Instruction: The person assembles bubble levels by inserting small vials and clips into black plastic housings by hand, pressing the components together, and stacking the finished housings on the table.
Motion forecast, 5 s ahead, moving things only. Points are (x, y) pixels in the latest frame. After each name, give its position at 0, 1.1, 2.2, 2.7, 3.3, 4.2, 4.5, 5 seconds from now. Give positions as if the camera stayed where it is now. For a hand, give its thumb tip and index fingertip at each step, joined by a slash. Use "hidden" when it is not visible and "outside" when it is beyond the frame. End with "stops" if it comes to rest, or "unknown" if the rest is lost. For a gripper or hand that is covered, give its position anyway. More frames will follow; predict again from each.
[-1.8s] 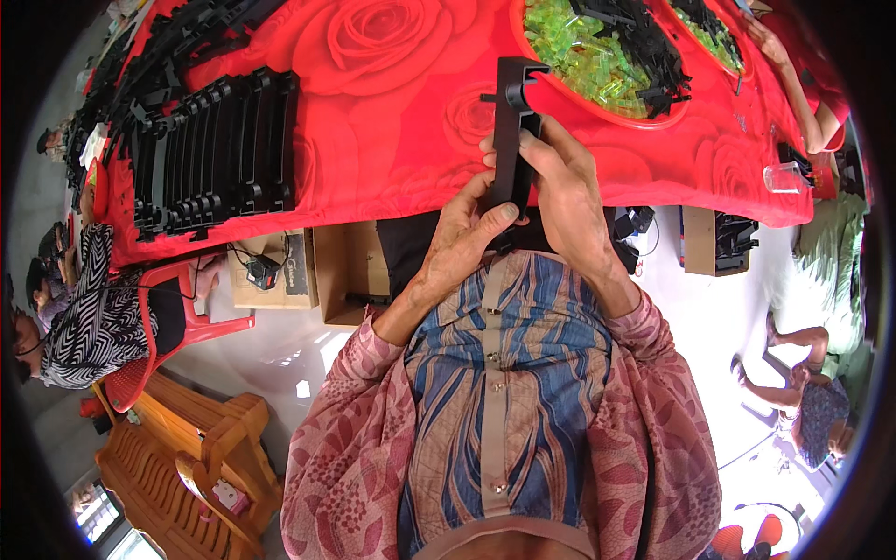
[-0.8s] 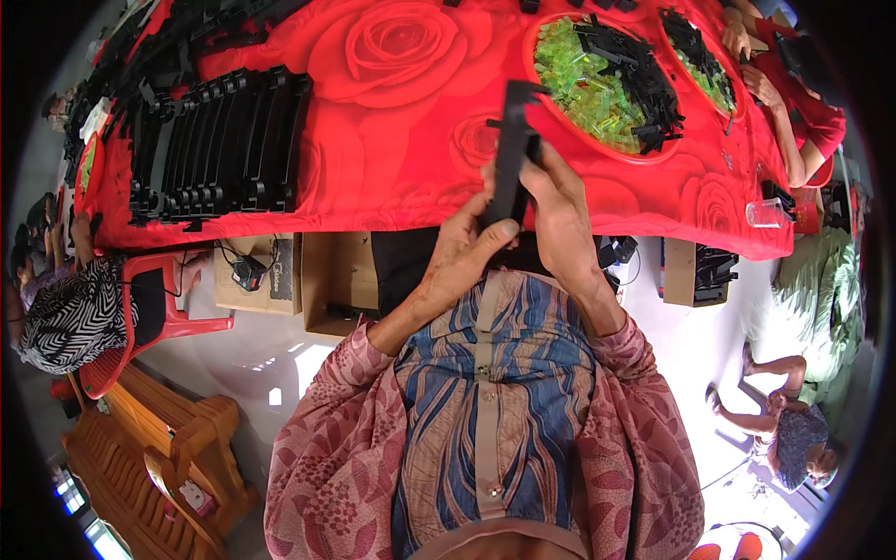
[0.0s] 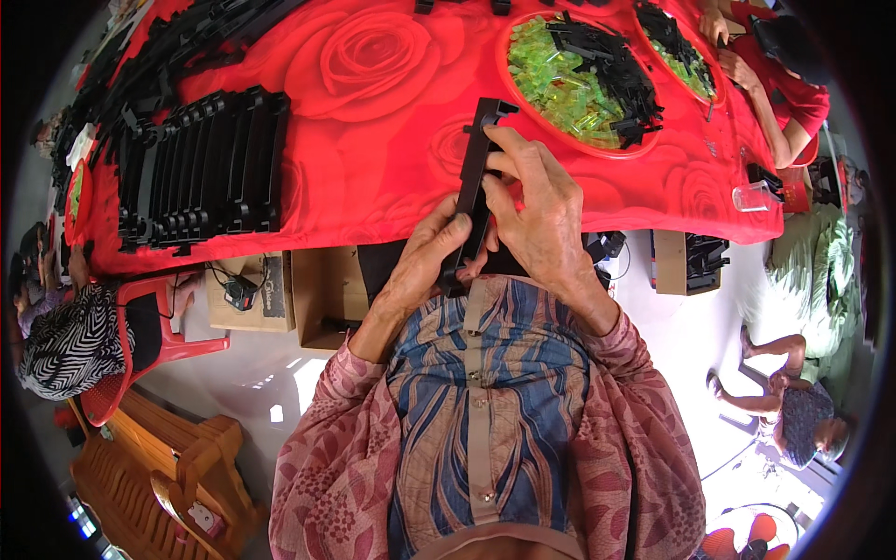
black plastic level housing: (473, 193) (473, 211) (383, 183) (431, 225) (466, 227) (385, 173) (446, 195) (463, 211)
left hand: (468, 213)/(489, 210) (455, 185)/(489, 219) (396, 221)/(384, 173) (452, 232)/(417, 207) (474, 261)/(456, 211) (396, 196)/(363, 175) (435, 218)/(423, 188) (437, 244)/(420, 208)
right hand: (495, 178)/(496, 135) (494, 198)/(493, 150) (503, 209)/(503, 171) (501, 195)/(506, 167) (494, 206)/(499, 187) (502, 178)/(526, 122) (532, 193)/(532, 145) (537, 190)/(537, 147)

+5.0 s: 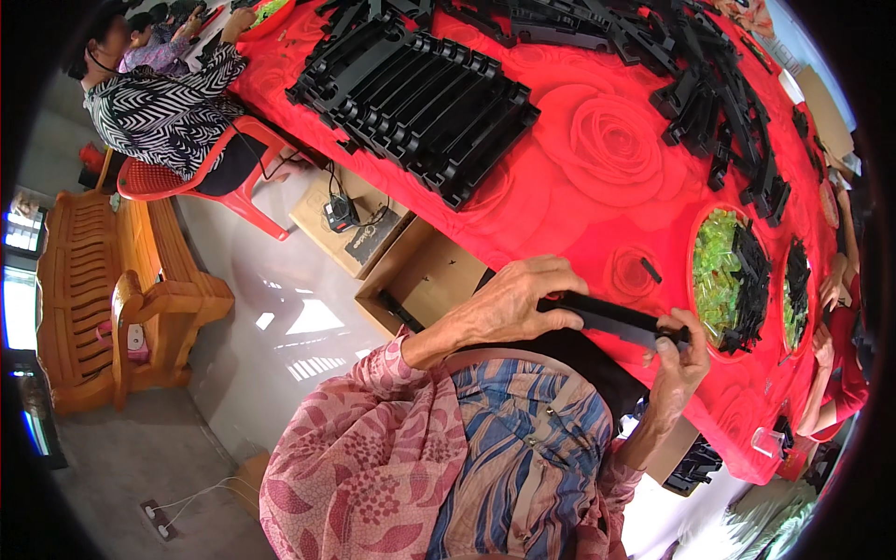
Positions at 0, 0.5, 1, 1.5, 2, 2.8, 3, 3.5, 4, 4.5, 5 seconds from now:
black plastic level housing: (605, 316) (602, 309) (492, 108) (477, 104) (480, 116) hidden hidden hidden hidden hidden hidden
black plastic level housing: hidden hidden hidden hidden hidden hidden hidden (690, 97) (690, 97) (679, 153) (663, 342)
left hand: (575, 326)/(583, 292) (580, 328)/(595, 297) (487, 126)/(473, 114) (473, 110)/(461, 108) (479, 114)/(467, 106) (551, 169)/(552, 157) (602, 251)/(602, 244) (598, 259)/(600, 251) (676, 153)/(659, 131) (624, 183)/(616, 163) (549, 364)/(572, 317)
right hand: (657, 339)/(677, 310) (647, 324)/(662, 298) (643, 317)/(650, 306) (639, 313)/(642, 304) (640, 317)/(644, 310) (635, 311)/(639, 307) (631, 310)/(636, 304) (636, 292)/(642, 280) (641, 291)/(653, 277) (645, 296)/(653, 290) (706, 314)/(709, 293)

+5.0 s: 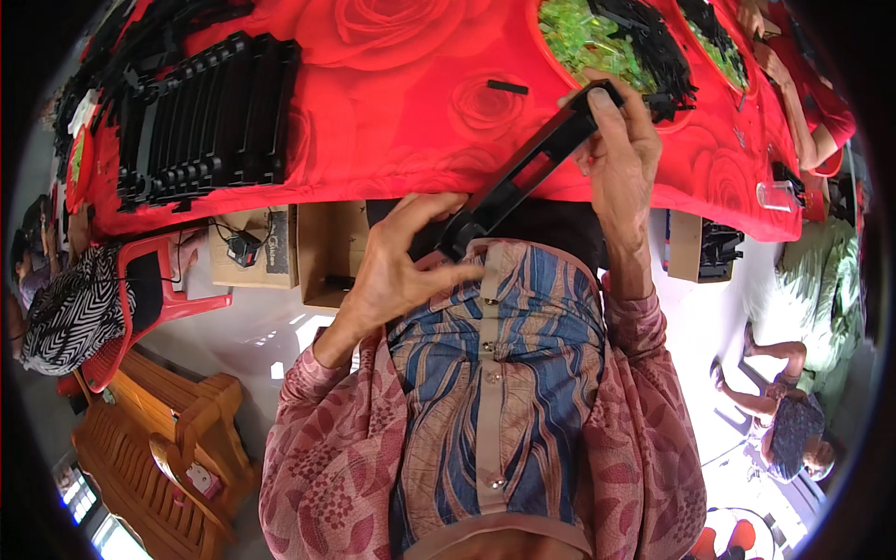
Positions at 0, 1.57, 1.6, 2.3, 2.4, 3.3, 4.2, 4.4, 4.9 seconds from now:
black plastic level housing: (532, 165) (419, 143) (422, 141) (451, 141) (451, 144) (443, 160) (439, 162) (446, 158) (463, 150)
small green bubble vial: hidden hidden hidden (471, 151) (469, 156) hidden (470, 170) (470, 167) hidden
left hand: (465, 256)/(450, 197) (405, 154)/(440, 152) (409, 152)/(444, 150) (436, 156)/(455, 151) (440, 160)/(454, 154) (438, 163)/(455, 157) (471, 184)/(468, 167) stops
right hand: (600, 98)/(593, 74) (570, 20)/(566, 5) (574, 18)/(573, 3) (481, 141)/(486, 130) (480, 143)/(482, 133) (471, 170)/(470, 157) (489, 177)/(481, 152) stops

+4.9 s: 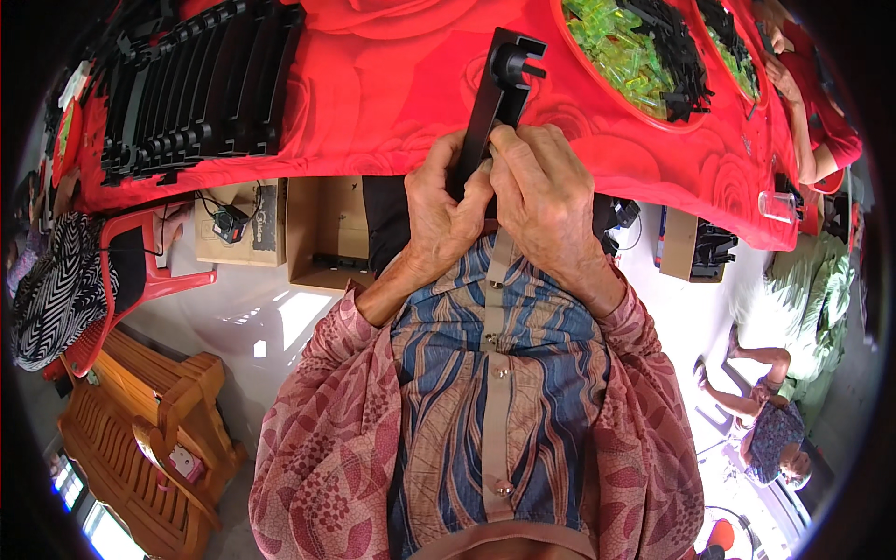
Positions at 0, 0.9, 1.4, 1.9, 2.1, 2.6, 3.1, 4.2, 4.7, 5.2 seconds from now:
black plastic level housing: (486, 123) (498, 128) (504, 129) (514, 129) (515, 131) (517, 127) (504, 144) (475, 200) (483, 210) (485, 205)
small green bubble vial: hidden hidden hidden hidden hidden hidden (489, 158) hidden hidden (487, 213)
left hand: (483, 166)/(479, 139) (489, 166)/(487, 144) (488, 167)/(481, 148) (493, 170)/(483, 144) (488, 172)/(484, 147) (489, 158)/(485, 138) (467, 182)/(472, 158) (468, 204)/(458, 191) (472, 198)/(452, 201) (466, 188)/(449, 190)
right hand: (497, 162)/(498, 131) (507, 149)/(533, 100) (507, 153)/(541, 96) (511, 152)/(563, 95) (512, 152)/(558, 102) (518, 137)/(557, 98) (559, 139)/(613, 88) (500, 220)/(506, 201) (499, 222)/(508, 206) (512, 217)/(514, 205)

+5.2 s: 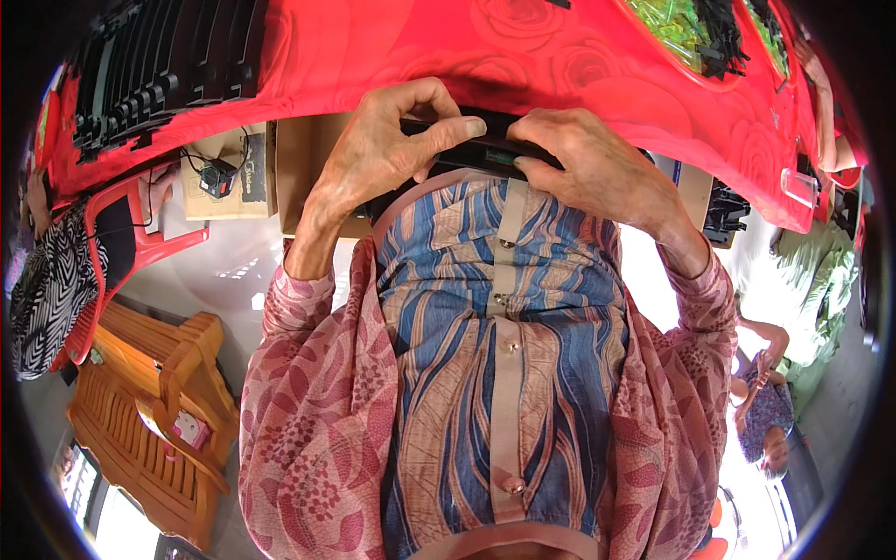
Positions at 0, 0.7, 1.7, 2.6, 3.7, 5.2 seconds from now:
black plastic level housing: (497, 148) (474, 170) outside outside outside outside
small black plastic clip: (557, 3) (557, 3) hidden (542, 31) (544, 26) outside
left hand: (475, 129)/(455, 130) (456, 168)/(474, 142) outside outside (471, 39)/outside outside
right hand: (527, 163)/(529, 150) (512, 164)/(496, 140) outside (529, 53)/(527, 24) (529, 48)/(525, 17) outside

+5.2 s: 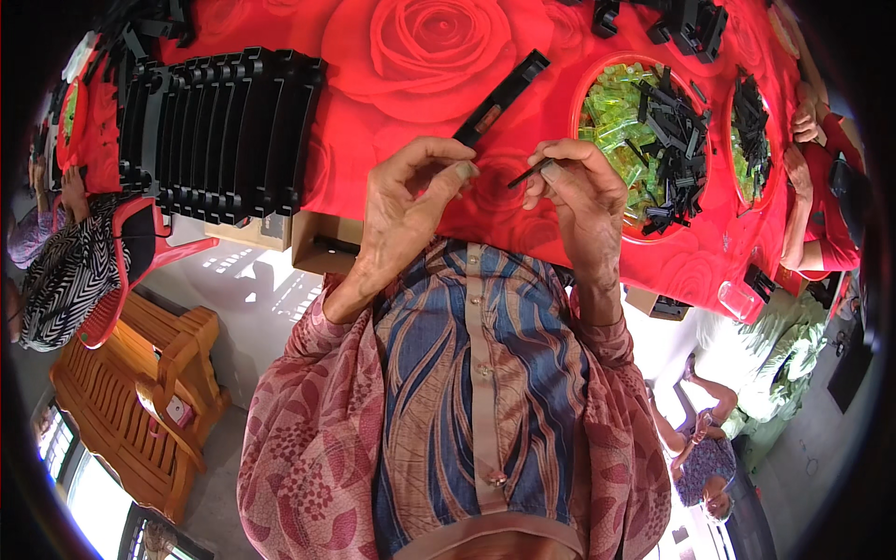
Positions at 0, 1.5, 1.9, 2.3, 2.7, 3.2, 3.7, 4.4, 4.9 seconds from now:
black plastic level housing: (490, 115) (487, 115) (495, 127) (478, 164) (472, 176) (474, 177) (473, 178) (473, 173) (471, 164)
small black plastic clip: (529, 174) (521, 166) (529, 162) (492, 174) (477, 183) (471, 185) (465, 190) stops
left hand: (462, 168)/(469, 154) (464, 156)/(442, 125) (468, 154)/(461, 124) (459, 207)/(443, 174) (455, 207)/(444, 172) (443, 203)/(446, 178) (443, 201)/(444, 175) (425, 205)/(443, 174) (437, 197)/(449, 164)
right hand: (547, 167)/(544, 150) (536, 175)/(544, 172) (548, 168)/(557, 167) (514, 173)/(523, 171) (499, 177)/(504, 175) (494, 177)/(502, 172) (487, 184)/(494, 181) (494, 178)/(501, 176) (490, 176)/(499, 178)

